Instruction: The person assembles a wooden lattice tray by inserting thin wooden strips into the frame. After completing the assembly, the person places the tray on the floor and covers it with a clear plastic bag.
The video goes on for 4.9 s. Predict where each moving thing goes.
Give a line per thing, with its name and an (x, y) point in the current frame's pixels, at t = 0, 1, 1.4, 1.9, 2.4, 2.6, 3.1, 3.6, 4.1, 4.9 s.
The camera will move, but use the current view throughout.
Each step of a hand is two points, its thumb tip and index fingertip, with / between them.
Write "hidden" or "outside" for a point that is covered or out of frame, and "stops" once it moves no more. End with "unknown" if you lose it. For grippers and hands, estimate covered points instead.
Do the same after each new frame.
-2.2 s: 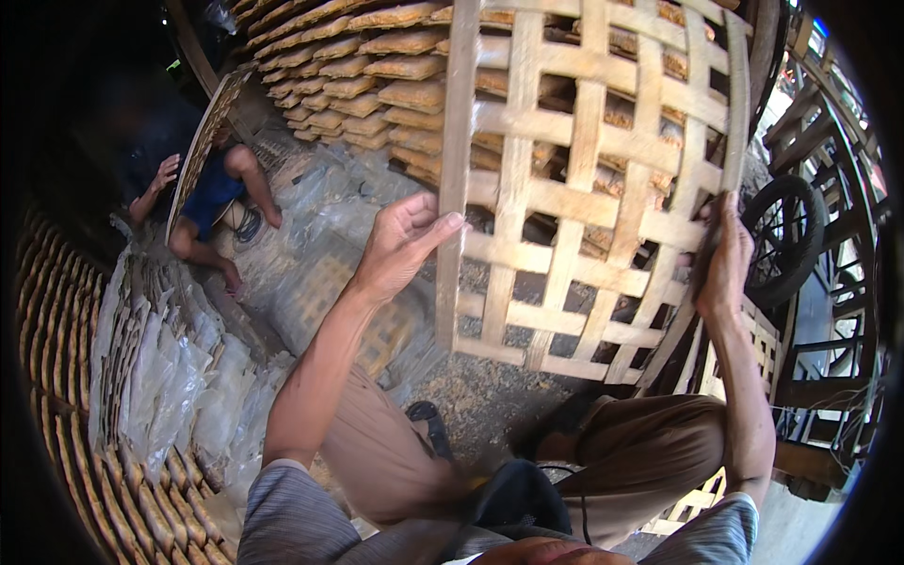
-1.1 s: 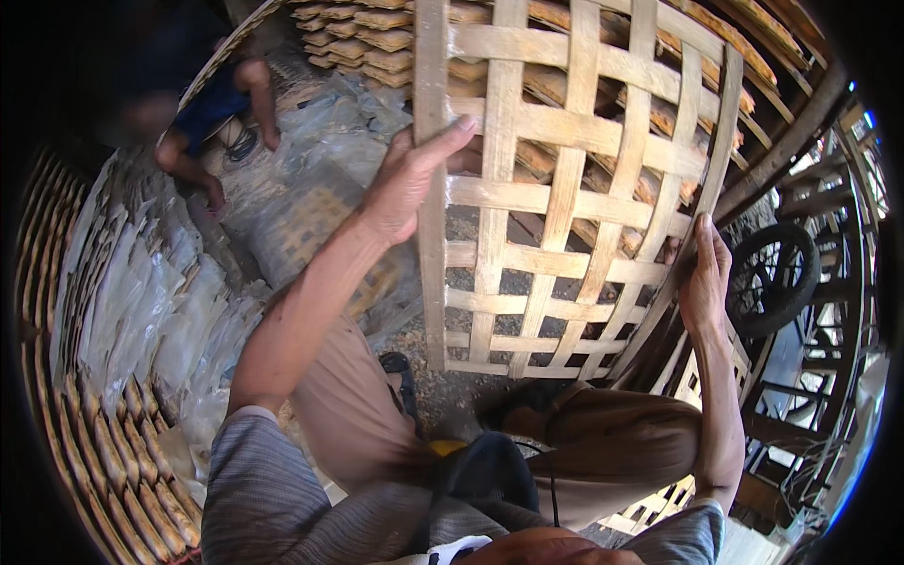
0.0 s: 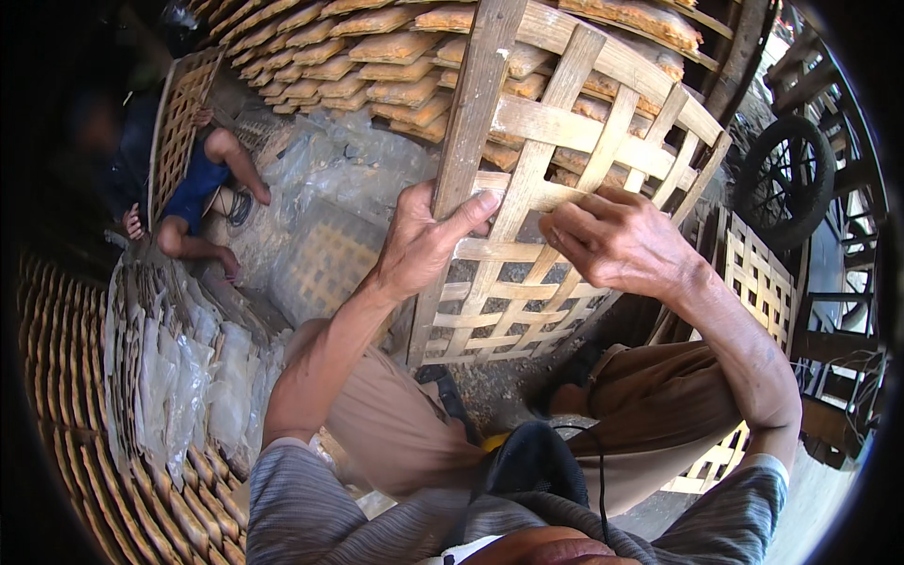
woven bamboo lattice tray: (544, 219) (505, 205) (502, 218) (531, 225) (509, 204) (510, 205) (533, 205) (526, 204) (524, 223) (520, 235)
left hand: (493, 197)/(497, 202) (408, 189)/(424, 191) (388, 180)/(406, 183) (388, 139)/(403, 124) (357, 138)/(373, 127) (355, 137)/(377, 134) (411, 181)/(418, 151) (402, 164)/(403, 152) (410, 166)/(410, 167) (417, 178)/(407, 184)
right hand: (573, 236)/(576, 234) (645, 34)/(716, 8) (685, 90)/(653, 100) (710, 91)/(683, 88) (696, 105)/(668, 100) (693, 103)/(668, 102) (707, 105)/(687, 106) (707, 107)/(684, 103) (692, 109)/(668, 109) (679, 105)/(653, 106)

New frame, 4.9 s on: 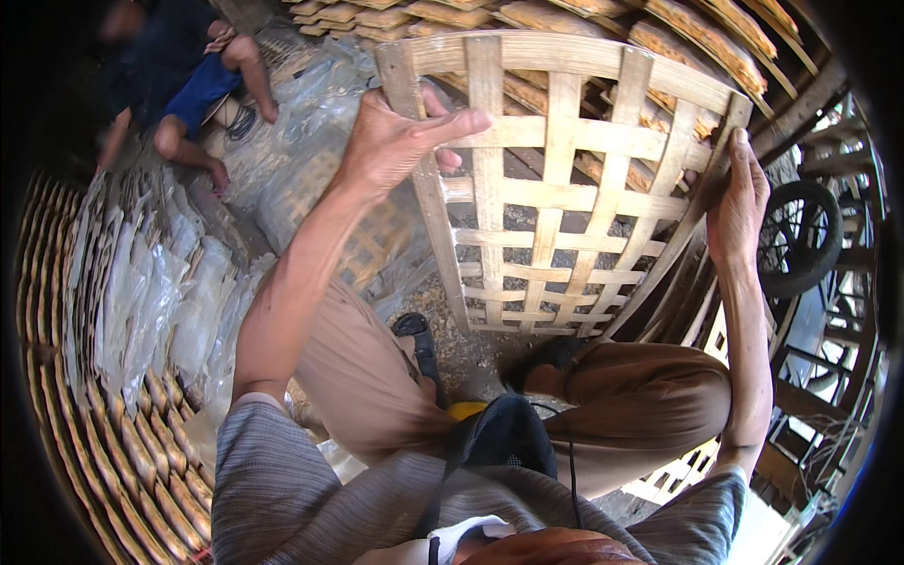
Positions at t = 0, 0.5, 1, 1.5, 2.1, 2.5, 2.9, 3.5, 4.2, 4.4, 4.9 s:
woven bamboo lattice tray: (562, 205) (554, 202) (538, 199) (537, 192) (546, 189) (530, 183) (493, 149) (494, 131) (559, 156) (550, 146) (542, 147)
left hand: (473, 118)/(457, 121) (467, 104)/(465, 101) (436, 101)/(437, 91) (423, 87)/(427, 74) (467, 110)/(475, 99) (453, 87)/(461, 74) (384, 49)/(397, 38) (345, 41)/(371, 41) (458, 88)/(466, 90) (456, 95)/(458, 100) (451, 83)/(446, 79)
right hand: (739, 137)/(713, 127) (732, 129)/(706, 120) (680, 151)/(678, 147) (693, 146)/(676, 141) (711, 125)/(714, 110) (575, 213)/(554, 165) (478, 115)/(425, 14) (659, 115)/(641, 117) (714, 139)/(687, 143) (707, 139)/(681, 145) (693, 122)/(665, 131)

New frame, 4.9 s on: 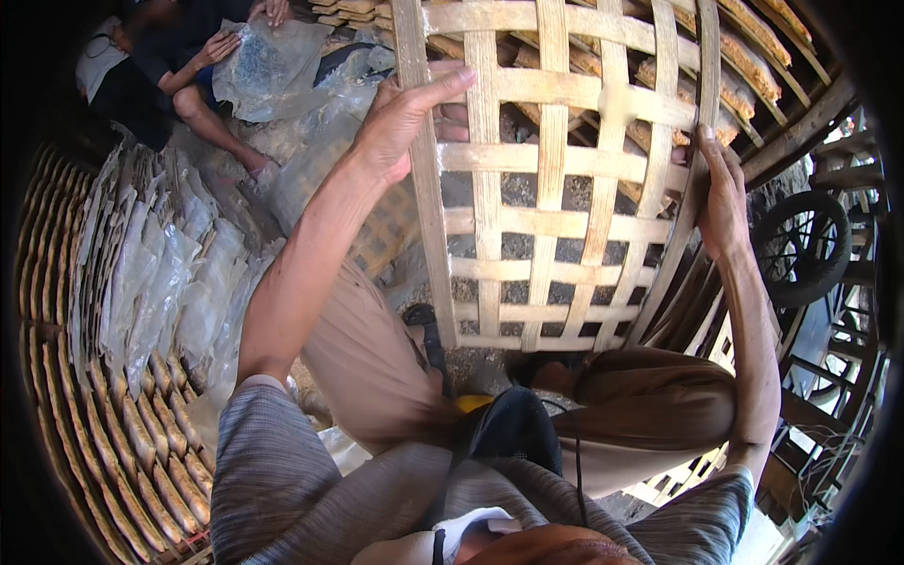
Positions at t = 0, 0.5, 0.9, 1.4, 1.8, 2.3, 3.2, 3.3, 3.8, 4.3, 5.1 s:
woven bamboo lattice tray: (562, 148) (569, 150) (541, 122) (537, 152) (532, 158) (528, 161) (517, 127) (519, 126) (516, 114) (512, 116) (508, 99)
left hand: (476, 81)/(471, 77) (477, 98)/(475, 100) (408, 51)/(414, 53) (415, 60)/(415, 69) (431, 67)/(431, 73) (442, 68)/(441, 77) (403, 58)/(406, 68) (403, 56)/(406, 69) (388, 51)/(397, 61) (388, 50)/(398, 60) (350, 50)/(368, 54)
right hand: (709, 130)/(682, 138) (721, 129)/(690, 140) (668, 181)/(658, 160) (673, 150)/(689, 127) (658, 195)/(653, 175) (652, 200)/(655, 200) (641, 172)/(642, 158) (642, 171)/(647, 162) (647, 164)/(653, 154) (654, 156)/(660, 154) (661, 124)/(653, 135)

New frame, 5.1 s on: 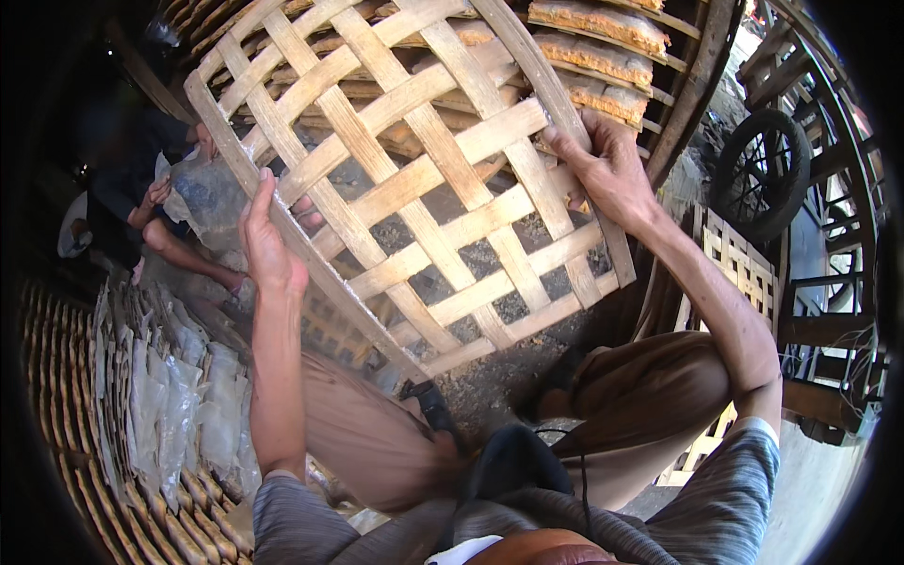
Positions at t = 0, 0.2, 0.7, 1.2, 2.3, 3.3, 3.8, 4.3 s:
woven bamboo lattice tray: (405, 172) (400, 170) (400, 178) (411, 182) (417, 189) (392, 184) stops
left hand: (266, 172)/(284, 169) (253, 167)/(273, 166) (260, 167)/(276, 169) (272, 167)/(289, 168) (257, 167)/(266, 178) stops
right hand: (551, 135)/(554, 146) (561, 170)/(555, 167) (553, 192)/(549, 182) (554, 170)/(552, 166) (574, 145)/(552, 156) (553, 223)/(545, 190) (561, 204)/(554, 192) (564, 203)/(558, 200)

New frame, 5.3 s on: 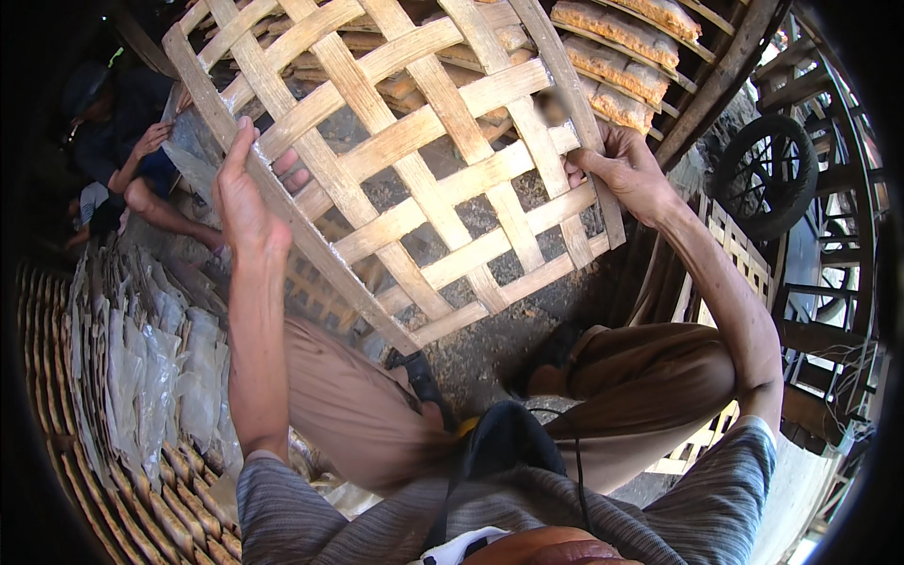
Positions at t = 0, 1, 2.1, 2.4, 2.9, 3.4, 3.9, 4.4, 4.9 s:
woven bamboo lattice tray: (400, 144) (399, 142) (382, 127) (379, 119) (398, 122) (405, 128) (380, 124) (373, 139) (408, 131)
left hand: (245, 123)/(258, 129) (243, 123)/(254, 131) (229, 128)/(254, 140) (218, 127)/(241, 139) (233, 126)/(254, 140) (248, 127)/(278, 137) (232, 131)/(261, 138) (211, 125)/(244, 134) (277, 98)/(310, 119)
right hand: (573, 160)/(563, 154) (575, 134)/(595, 110) (602, 113)/(601, 99) (608, 111)/(627, 95) (601, 130)/(586, 111) (581, 123)/(578, 100) (578, 95)/(589, 93) (552, 134)/(570, 96) unknown

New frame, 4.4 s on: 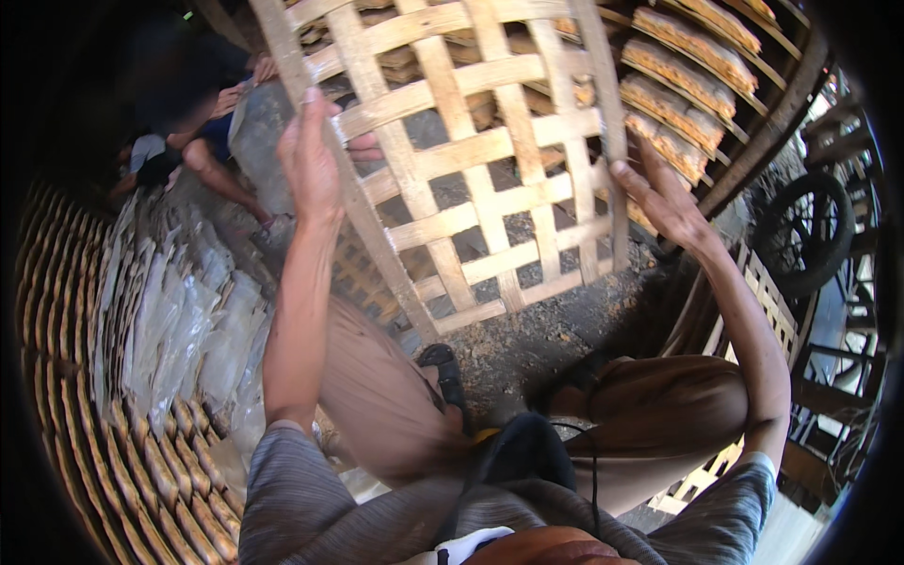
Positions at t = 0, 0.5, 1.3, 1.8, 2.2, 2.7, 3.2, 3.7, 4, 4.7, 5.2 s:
woven bamboo lattice tray: (459, 141) (491, 140) (452, 127) (472, 117) (480, 120) (463, 155) (464, 156) (451, 129) (449, 128) (462, 116) (454, 100)
left hand: (308, 93)/(337, 110) (375, 84)/(401, 110) (326, 96)/(356, 119) (317, 97)/(356, 115) (350, 88)/(379, 110) (300, 99)/(339, 117) (276, 98)/(309, 108) (255, 108)/(282, 109) (251, 119)/(280, 117) (257, 123)/(290, 112) (254, 125)/(288, 115)
right hand: (618, 166)/(636, 133) outside (459, 43)/outside (590, 88)/(626, 83) unknown

